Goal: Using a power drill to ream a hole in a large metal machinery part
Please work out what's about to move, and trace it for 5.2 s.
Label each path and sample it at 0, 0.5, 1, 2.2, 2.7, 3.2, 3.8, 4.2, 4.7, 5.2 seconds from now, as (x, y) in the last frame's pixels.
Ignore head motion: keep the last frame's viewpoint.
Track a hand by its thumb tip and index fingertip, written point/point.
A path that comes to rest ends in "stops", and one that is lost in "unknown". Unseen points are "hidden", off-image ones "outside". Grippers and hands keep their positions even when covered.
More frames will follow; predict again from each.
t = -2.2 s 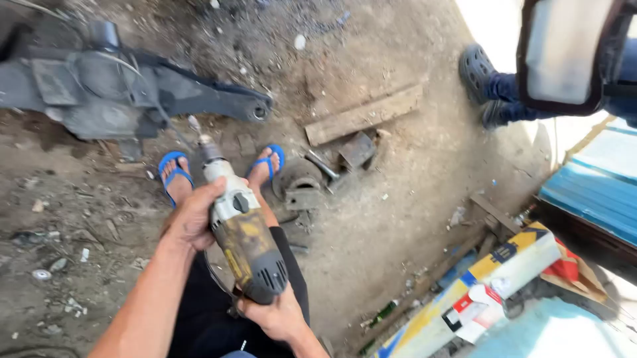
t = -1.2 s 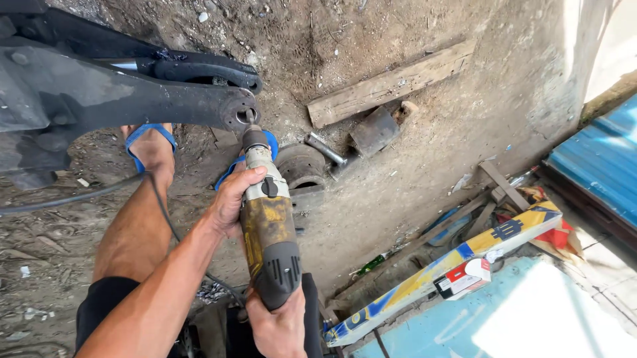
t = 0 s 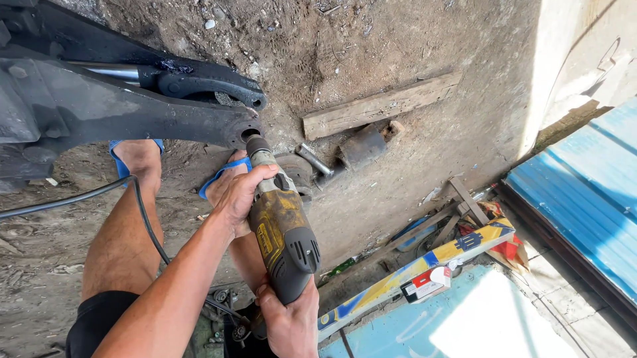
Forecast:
left hand: (275, 167)/(272, 172) (269, 162)/(262, 150) (268, 162)/(275, 173) (267, 162)/(256, 149) (269, 161)/(266, 162) (268, 161)/(271, 169) (269, 162)/(276, 174) (271, 164)/(274, 174) (271, 165)/(274, 170) (271, 165)/(276, 176)
right hand: (263, 287)/(274, 276) (265, 286)/(284, 274) (259, 284)/(275, 272) (259, 285)/(277, 272) (255, 284)/(267, 275) (256, 286)/(269, 272) (250, 287)/(260, 276) (249, 283)/(263, 277) (247, 286)/(258, 282) (248, 288)/(259, 281)

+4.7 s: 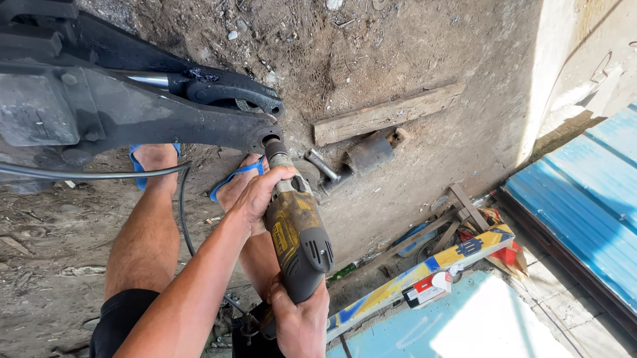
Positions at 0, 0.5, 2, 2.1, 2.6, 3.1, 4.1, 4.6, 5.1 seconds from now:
yellow and gray corded power drill: (295, 216) (295, 216) (293, 215) (292, 214) (291, 216) (291, 216) (295, 218) (295, 217) (302, 236)
left hand: (294, 172)/(296, 177) (295, 172)/(298, 182) (290, 169)/(295, 180) (290, 169)/(297, 179) (290, 171)/(294, 178) (288, 170)/(295, 179) (291, 172)/(296, 182) (293, 170)/(296, 183) (301, 188)/(301, 194)
right hand: (275, 285)/(284, 281) (276, 287)/(284, 280) (275, 285)/(284, 275) (275, 284)/(285, 277) (273, 285)/(280, 280) (272, 286)/(280, 280) (277, 288)/(288, 279) (276, 287)/(278, 285) (284, 308)/(287, 284)

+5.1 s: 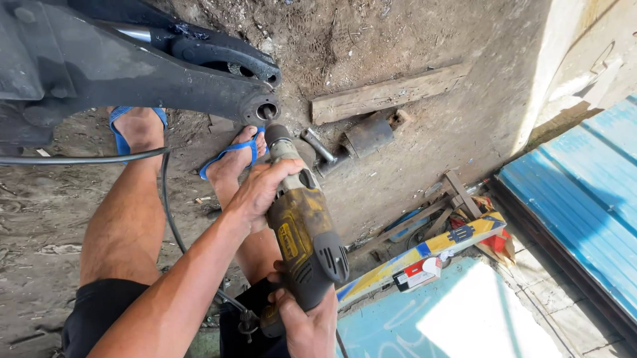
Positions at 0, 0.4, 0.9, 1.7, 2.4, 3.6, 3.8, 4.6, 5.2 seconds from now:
yellow and gray corded power drill: (302, 216) (300, 187) (300, 175) (302, 181) (305, 184) stops
left hand: (301, 164)/(301, 171) (293, 139)/(299, 147) (292, 130)/(298, 140) (292, 132)/(297, 143) (294, 137)/(300, 148) stops
right hand: (281, 292)/(284, 266) (288, 266)/(291, 260) (292, 255)/(297, 251) (292, 259)/(295, 258) (301, 265)/(295, 265) (307, 261)/(308, 261) (305, 263)/(306, 261) (310, 259)/(319, 255) (307, 263)/(323, 246)

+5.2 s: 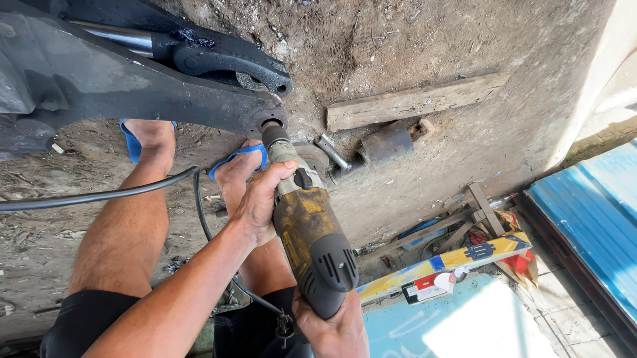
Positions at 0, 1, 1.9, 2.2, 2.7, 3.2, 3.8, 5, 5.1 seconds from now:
right hand: (296, 301)/(317, 280) (297, 298)/(306, 293) (300, 304)/(306, 287) (302, 310)/(308, 286) (291, 305)/(292, 289) (289, 305)/(288, 299) (293, 303)/(288, 302) (295, 309)/(295, 295) (295, 310)/(295, 296)

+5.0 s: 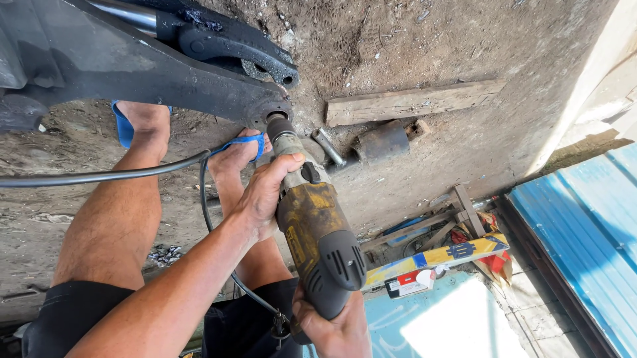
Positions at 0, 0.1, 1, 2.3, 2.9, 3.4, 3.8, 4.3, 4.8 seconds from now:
right hand: (300, 306)/(300, 292) (300, 306)/(300, 292) (294, 298)/(302, 270) (289, 302)/(288, 304) (272, 308)/(274, 304) (273, 307)/(271, 305) (273, 308)/(273, 309) (277, 311)/(280, 301) (283, 310)/(288, 295)

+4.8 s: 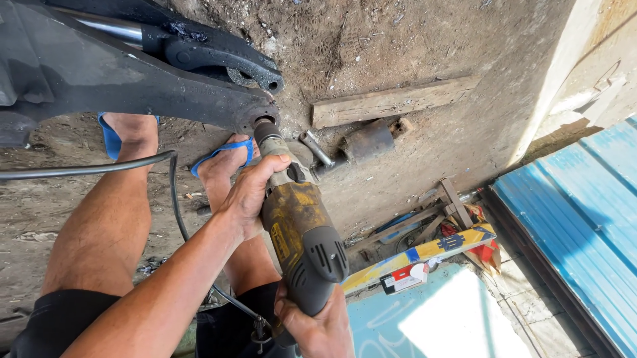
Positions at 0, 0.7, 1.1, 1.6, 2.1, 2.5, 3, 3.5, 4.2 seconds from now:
yellow and gray corded power drill: (297, 211) (295, 212) (297, 214) (310, 223) (302, 213) (295, 215) stops
left hand: (288, 160)/(292, 165) (286, 161)/(293, 167) (288, 162)/(294, 166) (302, 168)/(309, 179) (295, 162)/(301, 172) (293, 162)/(296, 172) stops
right hand: (281, 306)/(286, 292) (280, 307)/(280, 300) (282, 305)/(287, 286) (296, 305)/(290, 284) (286, 300)/(283, 301) (269, 304)/(268, 301) (264, 306)/(267, 300) stops

